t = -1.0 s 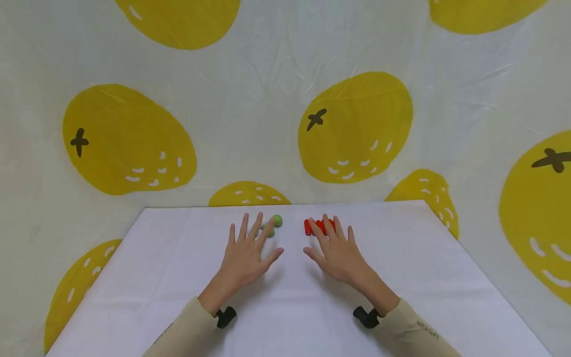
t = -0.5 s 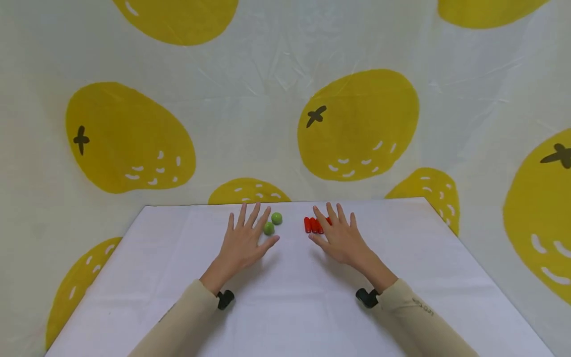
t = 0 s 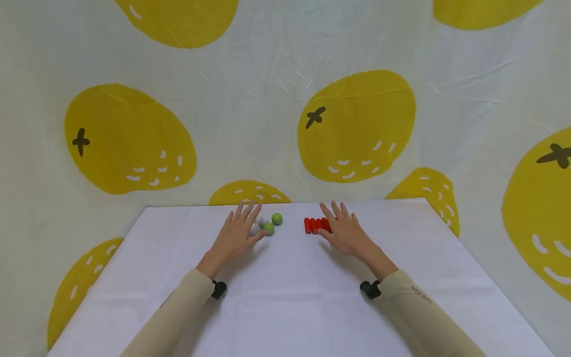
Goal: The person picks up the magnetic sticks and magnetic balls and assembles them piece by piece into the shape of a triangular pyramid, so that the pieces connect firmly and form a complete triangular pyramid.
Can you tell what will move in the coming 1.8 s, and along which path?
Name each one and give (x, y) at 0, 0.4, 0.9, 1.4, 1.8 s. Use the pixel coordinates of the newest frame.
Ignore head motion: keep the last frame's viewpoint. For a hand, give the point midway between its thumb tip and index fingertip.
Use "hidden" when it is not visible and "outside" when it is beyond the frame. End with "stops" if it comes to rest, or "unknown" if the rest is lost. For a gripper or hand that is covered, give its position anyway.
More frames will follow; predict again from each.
left hand: (269, 219) (263, 216) (257, 221) (259, 229) (259, 228)
right hand: (326, 219) (332, 215) (341, 216) (342, 222) (343, 222)

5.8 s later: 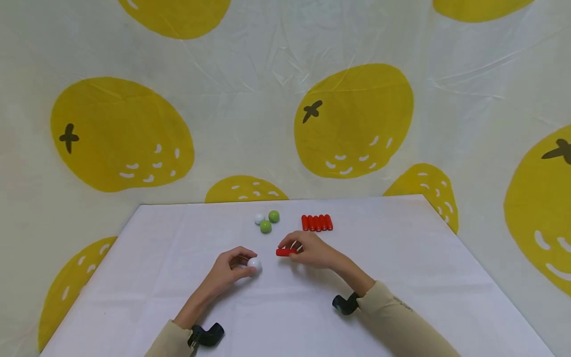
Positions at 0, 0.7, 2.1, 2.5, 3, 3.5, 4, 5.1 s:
red magnetic stick: (285, 253) (275, 264) (271, 265) (271, 265) (271, 267) stops
right hand: (289, 253) (278, 265) (274, 264) (275, 265) (275, 266) (284, 254) (289, 234) (277, 214)

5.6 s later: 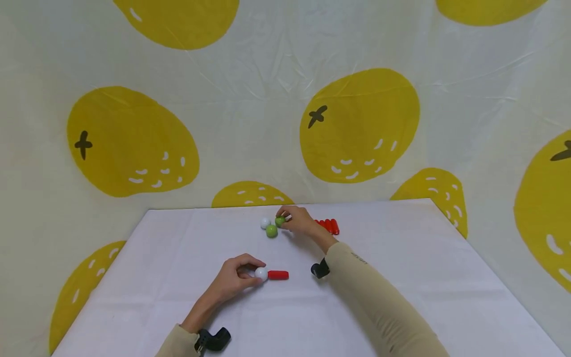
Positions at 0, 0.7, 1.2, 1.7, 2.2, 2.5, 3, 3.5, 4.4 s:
green magnetic ball: (280, 221) (281, 222) (283, 224) (287, 236) (296, 251) (299, 260) (295, 269) stops
right hand: (284, 222) (284, 221) (286, 224) (289, 237) (298, 254) (302, 263) (298, 270) stops

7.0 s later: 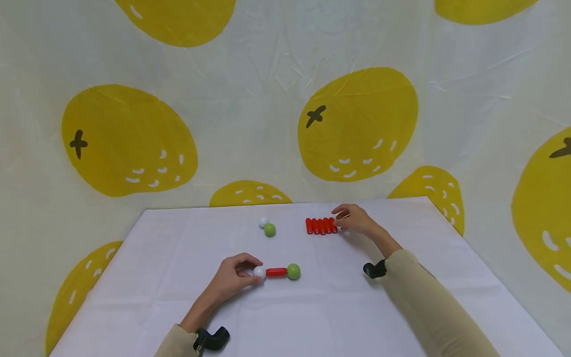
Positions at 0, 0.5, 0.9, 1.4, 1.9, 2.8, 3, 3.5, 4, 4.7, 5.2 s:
red magnetic stick: (334, 225) (334, 225) (334, 226) (336, 225) (338, 225) (323, 235) (317, 237) (303, 243) (292, 250) (288, 254) (287, 254)
right hand: (339, 219) (339, 222) (339, 222) (341, 221) (343, 222) (327, 232) (321, 234) (308, 241) (295, 249) (289, 253) (289, 253)

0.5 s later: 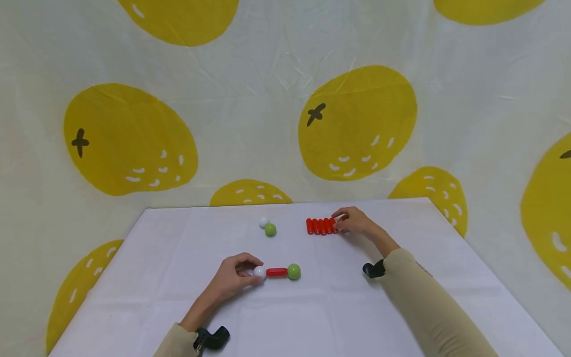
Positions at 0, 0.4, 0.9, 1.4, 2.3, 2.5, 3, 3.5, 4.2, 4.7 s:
red magnetic stick: (334, 226) (334, 226) (336, 225) (338, 226) (324, 235) (317, 237) (304, 243) (292, 250) (288, 254) (287, 254)
right hand: (340, 222) (340, 223) (341, 221) (344, 222) (327, 232) (321, 234) (308, 241) (295, 249) (289, 253) (289, 253)

